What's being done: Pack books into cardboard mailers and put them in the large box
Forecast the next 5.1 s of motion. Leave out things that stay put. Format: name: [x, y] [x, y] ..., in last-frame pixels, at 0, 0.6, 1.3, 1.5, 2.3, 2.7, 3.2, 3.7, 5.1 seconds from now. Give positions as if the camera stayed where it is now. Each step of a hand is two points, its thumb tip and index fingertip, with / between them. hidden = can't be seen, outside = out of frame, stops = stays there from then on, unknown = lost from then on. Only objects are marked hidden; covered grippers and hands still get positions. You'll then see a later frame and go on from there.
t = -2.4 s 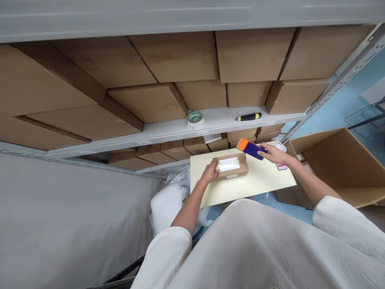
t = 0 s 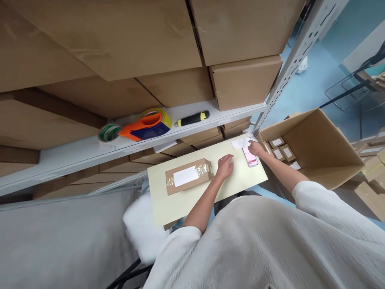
white shipping label: [239, 144] [239, 144] [246, 141] [247, 140] [245, 136] [245, 137] [244, 137] [244, 138] [228, 143]
left hand: [231, 163]/[234, 156] [235, 157]/[237, 151] [244, 144]/[245, 140] [246, 143]/[246, 138] [245, 141]/[243, 138] [242, 142]/[242, 138] [242, 142]/[242, 139] [242, 142]/[241, 138] [219, 143]/[218, 140]
right hand: [249, 147]/[248, 142] [243, 141]/[246, 139] [253, 140]/[250, 133] [251, 140]/[248, 133] [246, 139]/[245, 135] stops

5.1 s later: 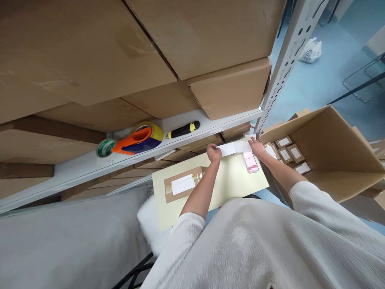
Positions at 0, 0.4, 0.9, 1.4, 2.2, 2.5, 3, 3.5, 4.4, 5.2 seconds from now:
small taped cardboard mailer: [183, 184] [183, 184] [183, 184] [183, 184] [188, 188] [190, 185] [190, 185] [190, 185] [190, 182] [194, 183]
white shipping label: [226, 149] [224, 149] [217, 154] [195, 177] [179, 187] [183, 185] [184, 185] [184, 185] [184, 186] [188, 186]
left hand: [217, 149]/[215, 146] [214, 150]/[212, 146] [211, 155]/[209, 151] [187, 179]/[183, 174] [169, 190]/[168, 193] [174, 190]/[171, 189] [175, 191]/[172, 189] [176, 192]/[174, 187] [184, 197]/[179, 183] [183, 205]/[180, 179]
right hand: [254, 148]/[248, 143] [254, 149]/[248, 143] [232, 158]/[229, 151] [206, 169]/[205, 169] [188, 184]/[187, 170] [192, 181]/[190, 168] [193, 181]/[189, 169] [193, 182]/[189, 171] [187, 198]/[192, 178] [199, 199]/[195, 173]

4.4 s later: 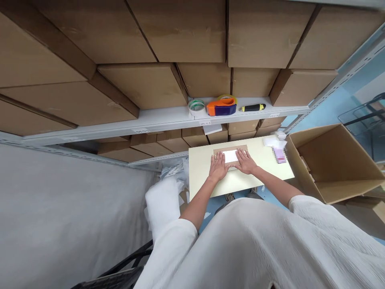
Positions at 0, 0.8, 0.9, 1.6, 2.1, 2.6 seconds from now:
small taped cardboard mailer: [231, 157] [233, 159] [233, 160] [261, 167] [311, 171] [330, 161]
white shipping label: [230, 156] [232, 157] [233, 159] [263, 166] [316, 172] [335, 160]
left hand: [229, 165]/[225, 153] [226, 172]/[226, 150] [227, 174]/[227, 152] [256, 182]/[259, 162] [301, 181]/[315, 165] [319, 162]/[336, 154]
right hand: [233, 165]/[236, 151] [240, 170]/[238, 148] [241, 172]/[239, 149] [269, 181]/[270, 157] [317, 190]/[333, 167] [332, 178]/[349, 160]

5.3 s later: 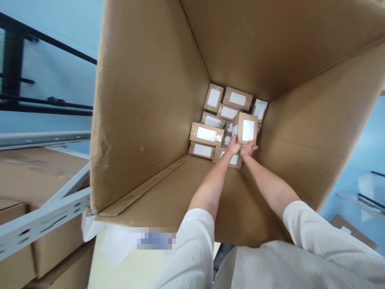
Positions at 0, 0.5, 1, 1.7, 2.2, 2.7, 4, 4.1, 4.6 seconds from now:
small taped cardboard mailer: [245, 129] [234, 131] [234, 132] [236, 134] [236, 134] [236, 134] hidden hidden hidden
white shipping label: [248, 130] [234, 131] [234, 132] [236, 134] [236, 134] [236, 134] hidden hidden hidden

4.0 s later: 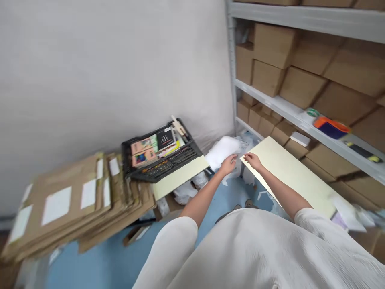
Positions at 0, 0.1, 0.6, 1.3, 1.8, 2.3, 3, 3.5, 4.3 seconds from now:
small peach book with colorful picture: [143, 157] [143, 157] [143, 157] [140, 159] [145, 159] [145, 160] [147, 144] [208, 135] [261, 153]
left hand: [234, 161]/[238, 156] [224, 160]/[227, 155] [182, 173]/[183, 166] [136, 169]/[139, 161] [138, 167]/[141, 159] [136, 167]/[140, 164] [133, 152]/[141, 148] [200, 139]/[205, 139] [255, 151]/[256, 154]
right hand: [244, 156]/[244, 156] [234, 153]/[233, 154] [190, 162]/[188, 163] [148, 161]/[145, 162] [149, 161]/[146, 159] [146, 161]/[149, 162] [142, 144]/[143, 145] [210, 137]/[208, 136] [267, 156]/[264, 154]

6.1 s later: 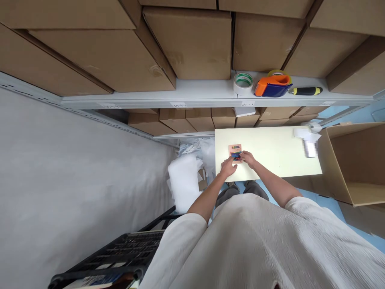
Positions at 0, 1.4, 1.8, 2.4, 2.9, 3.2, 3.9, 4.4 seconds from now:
small peach book with colorful picture: [235, 153] [235, 148] [228, 150] [228, 147] [223, 139] stops
left hand: [236, 165]/[235, 157] [235, 156]/[233, 152] [224, 153]/[222, 149] [228, 168]/[230, 157] [225, 160]/[223, 148] [226, 160]/[224, 148] [238, 157]/[239, 146] [263, 147]/[263, 138]
right hand: [238, 153]/[238, 152] [238, 150]/[237, 152] [233, 157]/[231, 156] [237, 168]/[231, 158] [229, 161]/[226, 151] [229, 161]/[225, 149] [265, 149]/[264, 141] [307, 101]/[304, 93]

